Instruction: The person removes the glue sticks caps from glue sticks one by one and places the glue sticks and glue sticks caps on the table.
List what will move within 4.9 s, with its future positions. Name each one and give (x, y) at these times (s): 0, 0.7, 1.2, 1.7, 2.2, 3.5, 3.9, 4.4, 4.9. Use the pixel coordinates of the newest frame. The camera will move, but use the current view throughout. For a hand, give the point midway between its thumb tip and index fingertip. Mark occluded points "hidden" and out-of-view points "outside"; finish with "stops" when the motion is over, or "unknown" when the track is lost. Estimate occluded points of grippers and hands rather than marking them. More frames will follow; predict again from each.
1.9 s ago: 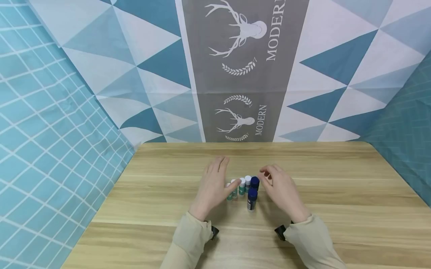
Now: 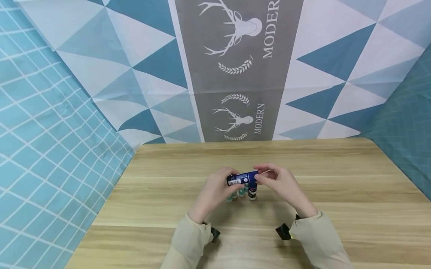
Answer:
dark blue glue stick: (238, 179) (236, 168) (237, 167) (238, 168) (237, 169) (234, 168) stops
dark blue glue stick cap: (253, 177) (254, 166) (254, 166) (251, 167) (252, 168) (254, 165) stops
left hand: (238, 182) (233, 168) stops
right hand: (252, 173) (250, 166) (250, 166) (247, 167) (247, 168) (250, 166) stops

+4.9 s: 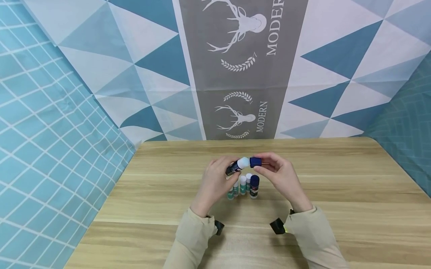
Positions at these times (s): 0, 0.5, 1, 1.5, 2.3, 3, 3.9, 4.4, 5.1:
dark blue glue stick: (236, 167) (232, 165) (227, 163) (227, 163) (223, 167) (220, 171) (219, 173) stops
dark blue glue stick cap: (256, 162) (256, 161) (260, 160) (263, 160) (264, 164) (266, 171) (266, 174) (267, 178) (268, 179)
left hand: (236, 167) (231, 165) (226, 164) (225, 164) (221, 169) (217, 173) (216, 174) stops
right hand: (251, 163) (253, 160) (255, 158) (259, 156) (260, 164) (261, 171) (262, 175) (264, 180) (265, 181)

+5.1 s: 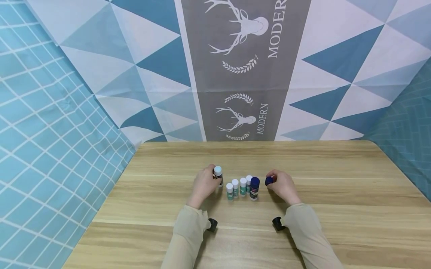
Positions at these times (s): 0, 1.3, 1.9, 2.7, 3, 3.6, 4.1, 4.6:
left hand: (214, 176) (214, 171) (215, 167) (227, 169) (235, 172) (238, 177) (241, 180) (245, 184)
right hand: (265, 182) (266, 180) (264, 170) (252, 176) (251, 178) (250, 183) (250, 184) (252, 180)

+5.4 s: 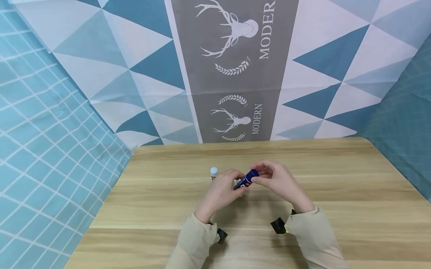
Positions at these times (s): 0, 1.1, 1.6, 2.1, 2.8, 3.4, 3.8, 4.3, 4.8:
dark blue glue stick: (242, 184) (236, 177) (236, 177) (235, 177) (236, 176) (235, 176) (232, 174) (223, 169) (213, 167)
dark blue glue stick cap: (253, 176) (252, 174) (251, 173) (251, 173) (252, 172) (254, 170) (255, 167) (258, 165) (261, 164)
left hand: (244, 185) (238, 177) (238, 177) (238, 177) (238, 176) (236, 176) (232, 175) (222, 168) (213, 167)
right hand: (248, 175) (245, 175) (246, 175) (245, 175) (245, 173) (248, 171) (249, 169) (251, 164) (256, 163)

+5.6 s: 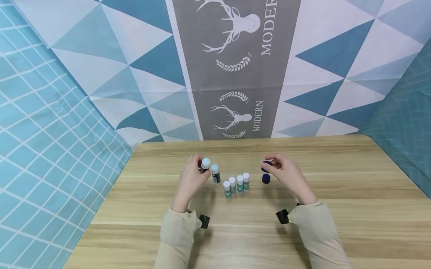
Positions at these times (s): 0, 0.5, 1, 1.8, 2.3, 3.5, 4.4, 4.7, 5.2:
dark blue glue stick: (204, 166) (202, 169) (201, 173) (203, 177) stops
dark blue glue stick cap: (267, 166) (269, 169) (272, 172) (275, 178) (275, 179) (275, 183) stops
left hand: (203, 168) (199, 170) (198, 173) (198, 176) (198, 177) (199, 177) (202, 173) (201, 169) (207, 164)
right hand: (261, 163) (265, 169) (267, 174) (271, 180) (272, 181) (272, 185) (272, 183) (272, 174) (265, 168)

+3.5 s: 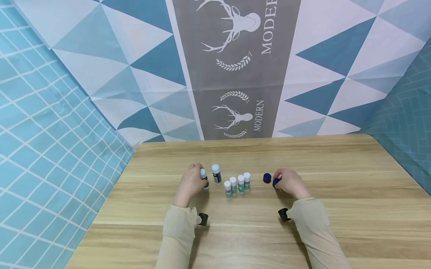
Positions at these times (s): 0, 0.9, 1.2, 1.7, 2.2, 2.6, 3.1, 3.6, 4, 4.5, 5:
green glue stick with white cap: (247, 181) (247, 181) (247, 181) (247, 181) (247, 181) (247, 181) (247, 181) (251, 180) (249, 174) (246, 171) (241, 167)
left hand: (200, 177) (203, 173) (202, 169) (207, 164) (220, 166) (232, 170) (238, 174) (238, 175) (243, 175) (245, 173) (237, 170)
right hand: (273, 185) (273, 183) (273, 173) (266, 167) (255, 167) (246, 174) (243, 175) (246, 174) (246, 169) stops

